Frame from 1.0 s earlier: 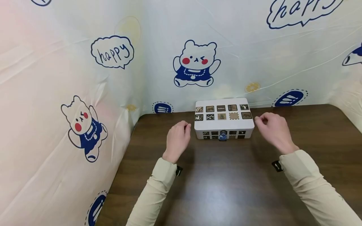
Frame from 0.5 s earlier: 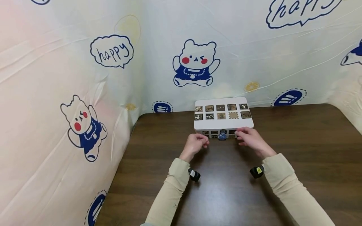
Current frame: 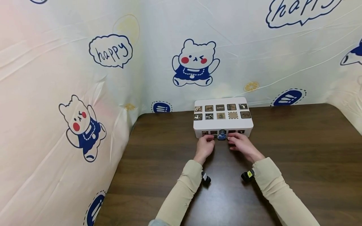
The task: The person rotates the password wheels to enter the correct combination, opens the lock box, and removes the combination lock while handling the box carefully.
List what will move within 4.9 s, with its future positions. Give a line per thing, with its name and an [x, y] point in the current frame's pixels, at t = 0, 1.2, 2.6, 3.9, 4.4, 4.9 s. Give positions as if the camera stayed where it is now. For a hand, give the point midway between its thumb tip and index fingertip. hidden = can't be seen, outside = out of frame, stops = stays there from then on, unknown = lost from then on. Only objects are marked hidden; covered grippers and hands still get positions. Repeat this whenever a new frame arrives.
left hand: [210, 139] [215, 138] [219, 140] stops

